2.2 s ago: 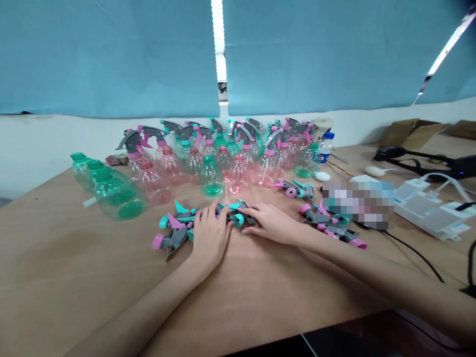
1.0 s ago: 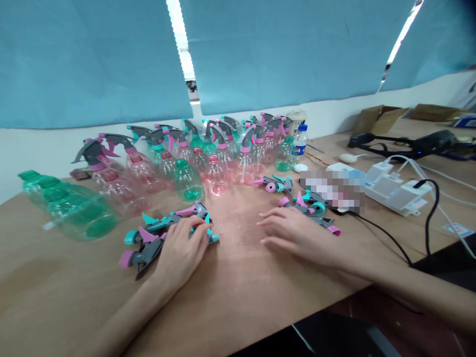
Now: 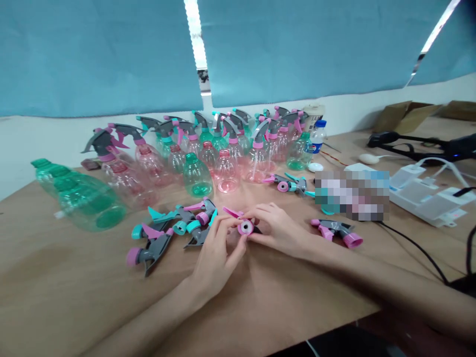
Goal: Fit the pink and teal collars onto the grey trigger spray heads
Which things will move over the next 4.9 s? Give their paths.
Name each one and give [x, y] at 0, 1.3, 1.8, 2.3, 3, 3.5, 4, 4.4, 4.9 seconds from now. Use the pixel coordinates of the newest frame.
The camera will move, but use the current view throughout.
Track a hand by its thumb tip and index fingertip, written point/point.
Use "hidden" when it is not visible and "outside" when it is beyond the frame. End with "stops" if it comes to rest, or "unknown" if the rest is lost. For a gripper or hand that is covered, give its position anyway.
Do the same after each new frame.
grey spray head with pink collar: [245, 226] [275, 210] [269, 223] [260, 260] [229, 248] [227, 245] [231, 249] [225, 240] [225, 242]
grey spray head with pink collar: [277, 181] [277, 181] [282, 197] [292, 217] [265, 217] [256, 213] [264, 202] stops
grey spray head with pink collar: [337, 232] [337, 232] [337, 232] [325, 227] [310, 221] [306, 218] [302, 214] [297, 210] [297, 210]
grey spray head with teal collar: [327, 204] [327, 204] [327, 204] [302, 199] [286, 196] [280, 192] [284, 190] stops
left hand: [242, 235]/[245, 226] [267, 238]/[270, 216] [279, 241]/[277, 224] [266, 281]/[263, 254] [238, 257]/[230, 242] [236, 252]/[228, 238] [241, 258]/[233, 243] [236, 245]/[225, 235] [238, 250]/[229, 240]
right hand: [247, 236]/[243, 224] [284, 191]/[280, 185] [279, 196]/[284, 201] [287, 201]/[294, 192] [290, 229]/[290, 201] [262, 235]/[256, 200] [277, 224]/[271, 204] [247, 245]/[244, 240] [234, 249]/[227, 239]

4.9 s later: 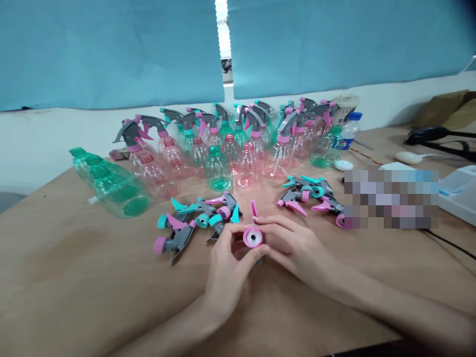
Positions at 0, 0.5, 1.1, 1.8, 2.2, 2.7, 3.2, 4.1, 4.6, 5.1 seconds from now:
grey spray head with pink collar: [253, 236] [259, 235] [259, 236] [260, 237] [261, 237] [264, 236] [262, 239] [264, 226] [264, 226] [266, 221]
left hand: [266, 246]/[255, 235] [261, 244]/[260, 232] [260, 247]/[261, 237] [253, 241]/[258, 238] [256, 244]/[260, 240] [255, 240]/[264, 238] [255, 242]/[259, 244] [246, 235]/[248, 239] [252, 233]/[248, 226] [247, 224]/[244, 216]
right hand: [262, 245]/[253, 233] [264, 240]/[253, 228] [262, 246]/[252, 232] [260, 248]/[254, 233] [262, 245]/[258, 236] [262, 245]/[259, 235] [261, 249]/[256, 236] [262, 237]/[263, 228] [262, 237]/[262, 227] [264, 233]/[265, 224]

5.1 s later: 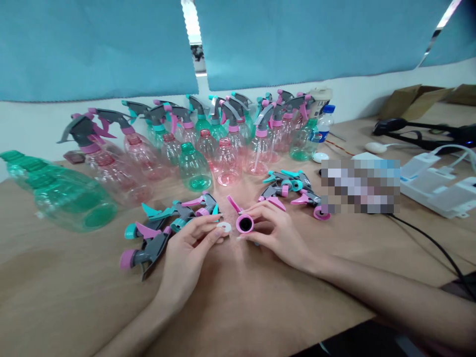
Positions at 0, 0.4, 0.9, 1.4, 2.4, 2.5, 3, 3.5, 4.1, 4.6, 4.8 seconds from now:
grey spray head with pink collar: [245, 223] [242, 236] [242, 239] [245, 241] [240, 240] [236, 230] [180, 262] [169, 255] [174, 248] stops
grey spray head with pink collar: [273, 194] [273, 194] [273, 194] [273, 194] [273, 194] [273, 194] [273, 194] [273, 194] [273, 194] [278, 191] [266, 205]
small white washer: [224, 228] [236, 235] [241, 240] hidden hidden hidden hidden hidden hidden hidden hidden
left hand: [225, 228]/[222, 219] [234, 236]/[226, 239] [242, 271]/[247, 250] [243, 274]/[247, 254] [243, 284]/[251, 273] [260, 328]/[264, 320] [279, 345]/[259, 325] [268, 310]/[256, 312] [263, 237]/[265, 238] [283, 213]/[287, 211] [280, 232]/[286, 229]
right hand: [243, 236]/[244, 226] [239, 253]/[236, 233] [240, 256]/[234, 236] [242, 256]/[238, 239] [241, 256]/[235, 239] [231, 246]/[229, 228] [164, 298]/[164, 260] [152, 281]/[161, 238] [300, 200]/[300, 191] [298, 211]/[292, 204] [286, 219]/[279, 205]

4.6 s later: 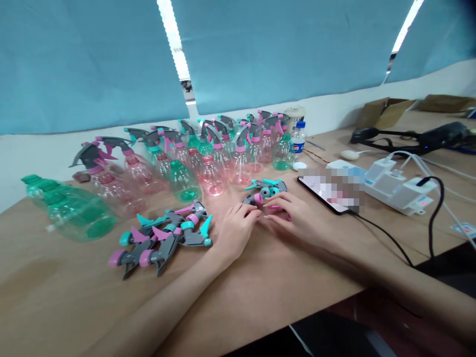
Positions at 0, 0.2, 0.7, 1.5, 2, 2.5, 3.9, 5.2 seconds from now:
grey spray head with pink collar: [257, 200] [245, 213] [236, 228] [229, 244] [229, 244] [229, 243] [228, 247] [228, 247]
left hand: [258, 219]/[262, 217] [250, 235]/[255, 232] [211, 265]/[223, 260] [214, 246]/[219, 237] [223, 251]/[226, 246] [218, 251]/[222, 242] [219, 250]/[223, 253] [221, 255]/[230, 252]
right hand: [269, 217]/[265, 211] [258, 224]/[254, 212] [230, 246]/[227, 230] [227, 255]/[222, 245] [228, 256]/[218, 235] [228, 252]/[219, 239] [225, 257]/[220, 246] [226, 257]/[220, 248]

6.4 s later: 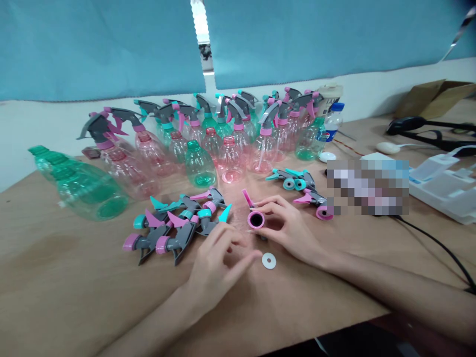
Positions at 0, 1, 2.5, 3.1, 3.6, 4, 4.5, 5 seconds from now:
grey spray head with pink collar: [256, 219] [259, 213] [254, 229] [253, 232] [251, 234] [252, 231] [253, 237] [256, 224]
small white washer: [269, 261] [266, 258] [256, 230] [256, 231] hidden hidden hidden hidden
left hand: [258, 254]/[251, 251] [269, 263]/[268, 258] [256, 253]/[264, 240] [258, 248]/[258, 248] [258, 253]/[260, 247] [259, 257]/[263, 248] [254, 249]/[255, 234] [250, 245]/[255, 238]
right hand: [255, 226]/[254, 220] [257, 221]/[257, 215] [254, 241]/[249, 227] [254, 241]/[247, 228] [256, 244]/[248, 233] [255, 245]/[249, 235] [254, 246]/[251, 234] [254, 238]/[251, 228]

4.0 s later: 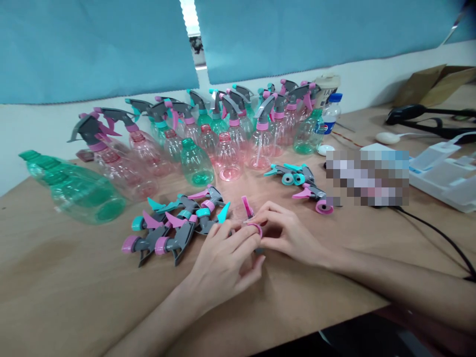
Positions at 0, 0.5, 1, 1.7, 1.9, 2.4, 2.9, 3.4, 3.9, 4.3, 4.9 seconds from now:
grey spray head with pink collar: [253, 228] [254, 233] [257, 220] [212, 190] [226, 193] stops
grey spray head with pink collar: [316, 196] [316, 196] [316, 196] [316, 196] [316, 196] [316, 199] [317, 197] [307, 216] [269, 231] [253, 230] [256, 237]
left hand: [259, 254]/[263, 246] [254, 247]/[254, 232] [249, 244]/[255, 236] [260, 260]/[256, 265] [259, 259]/[256, 265] [255, 250]/[254, 255] [251, 243]/[250, 252] [253, 245]/[252, 253] [253, 248]/[255, 249] [247, 244]/[253, 235] [249, 244]/[257, 239]
right hand: [255, 242]/[249, 233] [254, 244]/[250, 232] [253, 236]/[250, 226] [184, 222]/[172, 198] [192, 250]/[182, 230] [307, 207]/[299, 197] [336, 200]/[311, 199] [327, 234]/[292, 207] [277, 244]/[266, 234] [253, 244]/[244, 229] [256, 249]/[245, 235]

